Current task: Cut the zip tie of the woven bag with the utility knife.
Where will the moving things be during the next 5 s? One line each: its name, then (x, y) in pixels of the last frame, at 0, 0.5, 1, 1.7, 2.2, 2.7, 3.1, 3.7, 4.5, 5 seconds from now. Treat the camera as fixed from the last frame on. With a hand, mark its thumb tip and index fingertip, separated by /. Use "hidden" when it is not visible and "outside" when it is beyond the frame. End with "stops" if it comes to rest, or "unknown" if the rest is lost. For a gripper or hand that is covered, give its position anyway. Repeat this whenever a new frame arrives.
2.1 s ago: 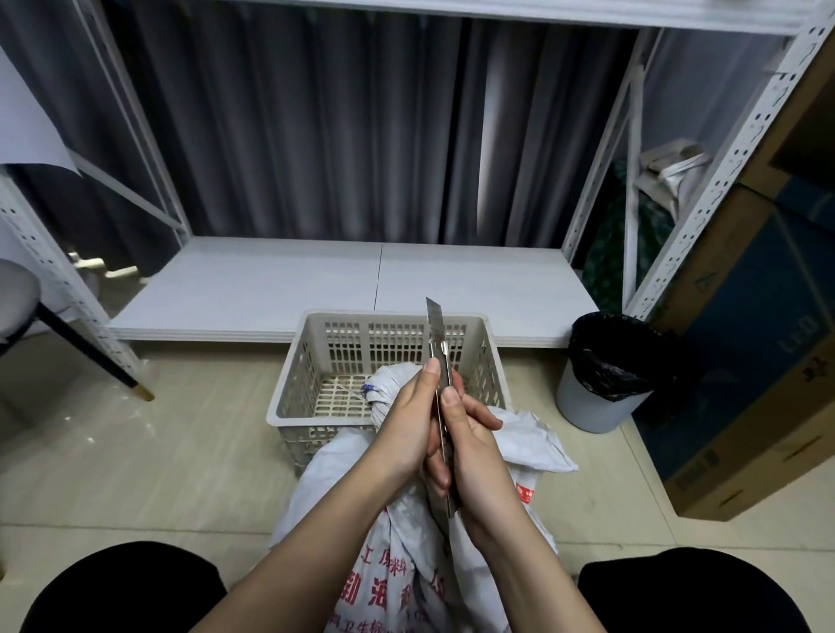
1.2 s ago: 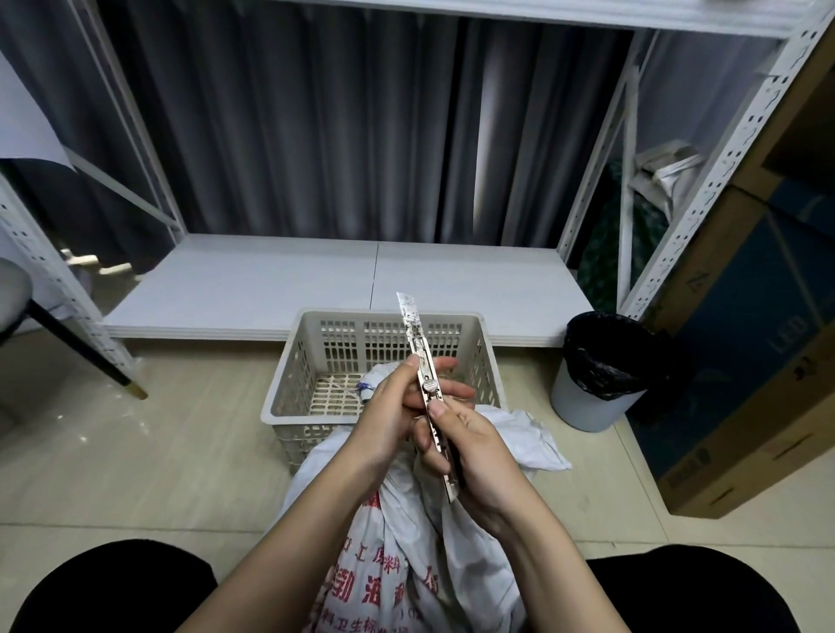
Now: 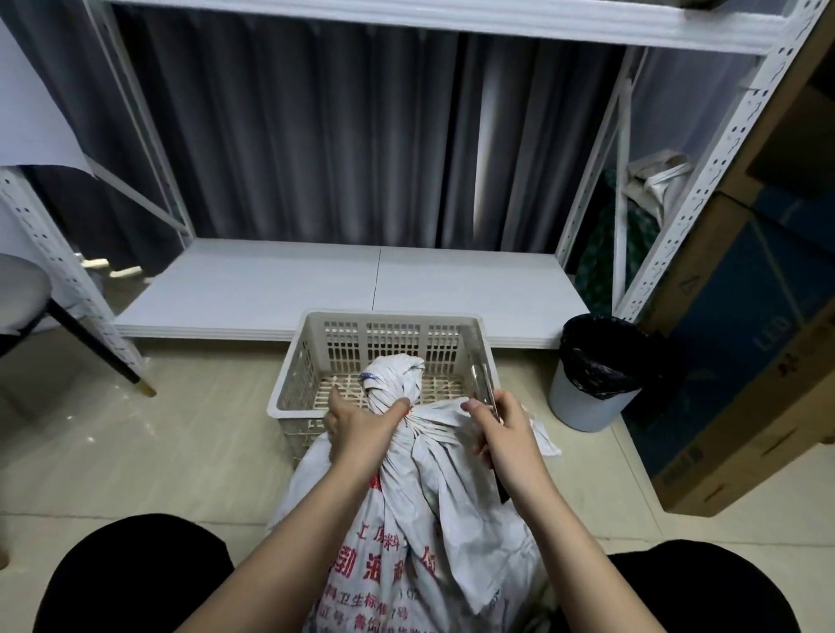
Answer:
metal utility knife: (491, 418) (468, 378) (467, 366) (409, 402) (404, 404) (388, 413) (417, 421) (422, 407) (400, 445) (400, 446)
white woven bag with red print: (411, 516) (417, 491) (390, 471) (354, 481) (357, 476) (352, 474) (356, 472) (357, 476) stops
left hand: (406, 398)/(332, 385) (401, 385)/(384, 381) (374, 387)/(377, 353) (362, 376)/(325, 332) (372, 348)/(370, 362) (375, 353)/(381, 363) (364, 348)/(375, 357) (362, 348)/(375, 369) (365, 347)/(378, 366) (364, 349)/(377, 359)
right hand: (469, 402)/(471, 408) (440, 398)/(449, 387) (425, 376)/(444, 365) (355, 419)/(383, 404) (355, 428)/(384, 407) (348, 433)/(370, 417) (389, 407)/(400, 429) (392, 413)/(403, 425) (397, 453)/(398, 471) (399, 456)/(400, 475)

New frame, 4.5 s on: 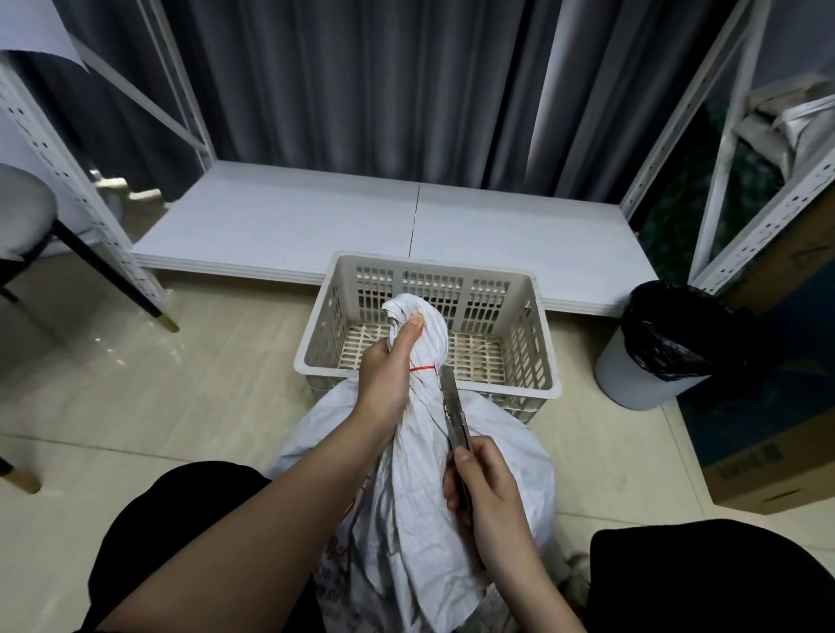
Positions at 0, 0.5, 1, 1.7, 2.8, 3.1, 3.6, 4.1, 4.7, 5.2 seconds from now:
metal utility knife: (459, 441) (462, 445) (463, 444) (463, 467) (457, 467) (455, 463) (460, 459) stops
left hand: (420, 314)/(432, 337) (420, 316)/(434, 329) (420, 313)/(431, 325) (440, 329)/(437, 331) (416, 322)/(435, 350) (415, 321)/(433, 351) (420, 319)/(427, 351) (421, 317)/(415, 364) stops
right hand: (455, 450)/(457, 474) (459, 455)/(463, 484) (457, 449)/(457, 481) (458, 453)/(448, 471) (451, 423)/(456, 470) (443, 417)/(453, 456) (443, 411)/(458, 447) (440, 410)/(457, 446) (443, 409)/(454, 444) (449, 416)/(462, 453)

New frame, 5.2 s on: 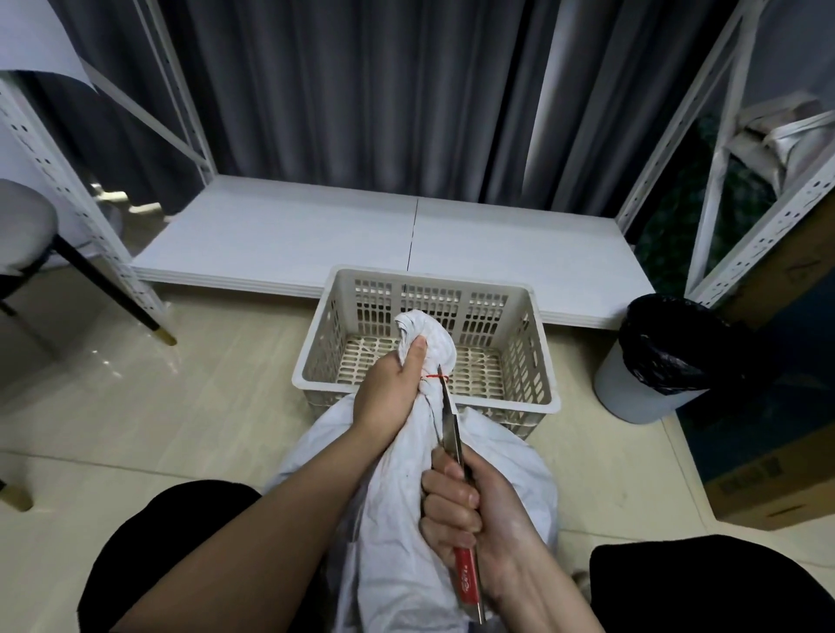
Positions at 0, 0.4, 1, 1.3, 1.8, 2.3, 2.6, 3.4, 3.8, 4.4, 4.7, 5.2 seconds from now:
metal utility knife: (459, 476) (461, 469) (457, 459) (457, 462) (458, 467) (458, 473) (466, 468) (449, 464) (452, 462) (488, 447) (508, 439) (541, 426)
white woven bag with red print: (404, 509) (406, 508) (407, 504) (407, 507) (406, 506) (407, 507) (411, 507) (400, 507) (403, 504) (410, 503) (410, 505) (429, 500)
left hand: (420, 334)/(414, 384) (422, 337)/(426, 380) (424, 336)/(423, 384) (425, 333)/(417, 381) (424, 334)/(413, 381) (424, 337)/(419, 386) (428, 339)/(424, 387) (418, 339)/(412, 387) (423, 340)/(419, 387) (433, 337)/(427, 386) (430, 338)/(420, 389) (423, 328)/(433, 357)
right hand: (447, 434)/(461, 473) (443, 429)/(456, 460) (442, 418)/(456, 453) unknown

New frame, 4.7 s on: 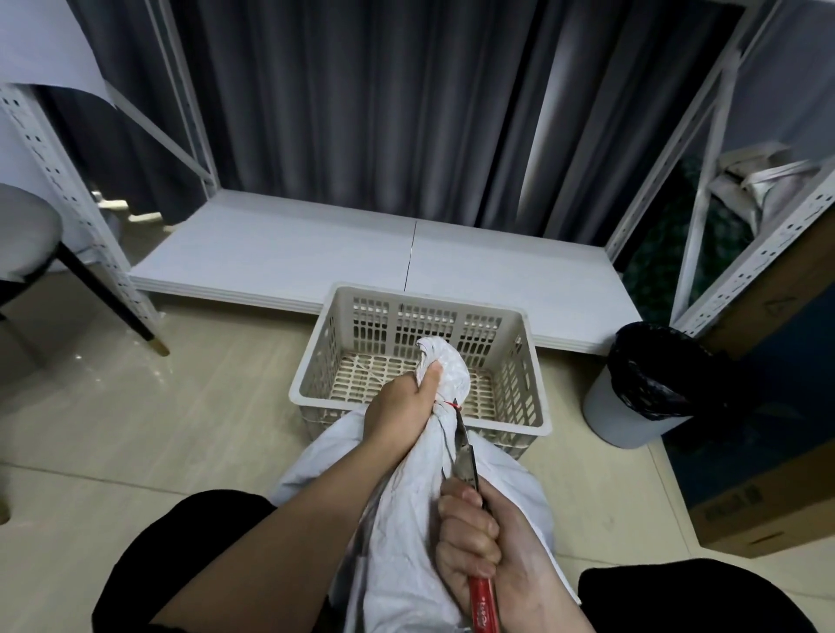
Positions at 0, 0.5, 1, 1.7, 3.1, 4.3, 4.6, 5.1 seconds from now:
metal utility knife: (506, 458) (538, 446) (518, 446) (534, 441) (678, 541) (603, 321) (565, 309) (562, 309)
white woven bag with red print: (408, 522) (427, 517) (428, 531) (428, 532) (467, 579) (472, 479) (449, 471) (452, 479)
red zip tie: (451, 403) (434, 392) (410, 403) (378, 417) (650, 458) (675, 210) (590, 216) (707, 260)
left hand: (431, 358)/(420, 407) (426, 348)/(433, 377) (462, 395)/(416, 355) (358, 361)/(355, 404) (564, 396)/(537, 390) (598, 279)/(511, 260) (528, 301)/(482, 270) (519, 320)/(537, 259)

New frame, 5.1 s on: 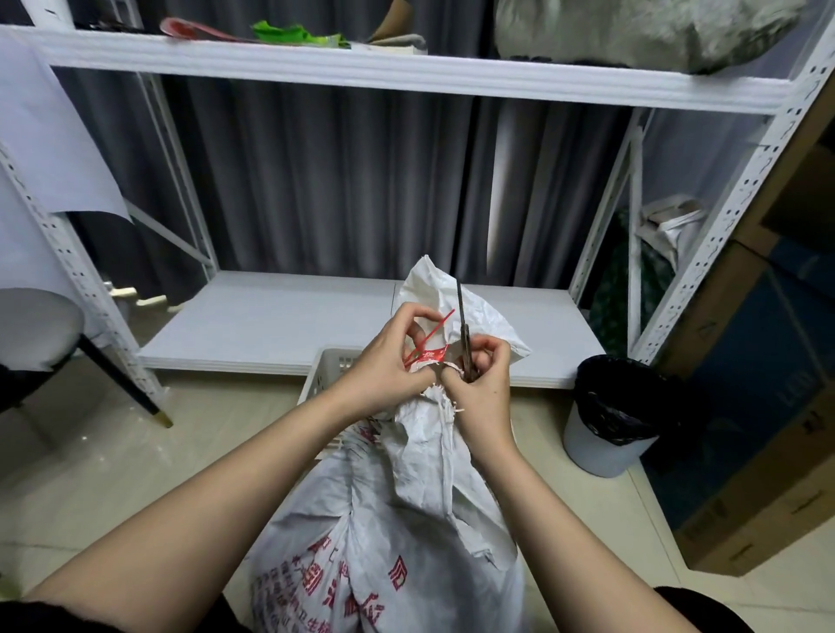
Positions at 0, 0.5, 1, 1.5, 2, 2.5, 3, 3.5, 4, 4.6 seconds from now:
metal utility knife: (467, 355) (476, 367) (502, 373) (484, 352) (492, 356) (478, 349) (514, 374) (526, 418) (492, 416) (475, 418)
white woven bag with red print: (398, 496) (399, 495) (396, 495) (396, 499) (396, 494) (393, 492) (390, 496) (398, 507) (398, 513) (393, 516)
red zip tie: (428, 337) (439, 323) (426, 323) (429, 318) (409, 321) (406, 325) (408, 334) (417, 332) stops
left hand: (435, 366)/(442, 322) (440, 376)/(428, 323) (432, 371)/(418, 341) (437, 375)/(433, 333) (413, 361)/(411, 356) (411, 368)/(406, 358) (404, 369)/(391, 365) (424, 365)/(402, 363) (432, 364)/(421, 365) (420, 354)/(405, 356)
right hand: (437, 366)/(466, 345) (445, 373)/(461, 365) (460, 363)/(479, 364) (458, 349)/(472, 343) (452, 366)/(446, 343) (443, 364)/(453, 356) (501, 354)/(468, 350) (498, 411)/(505, 400) (477, 404)/(472, 405) (467, 402)/(470, 399)

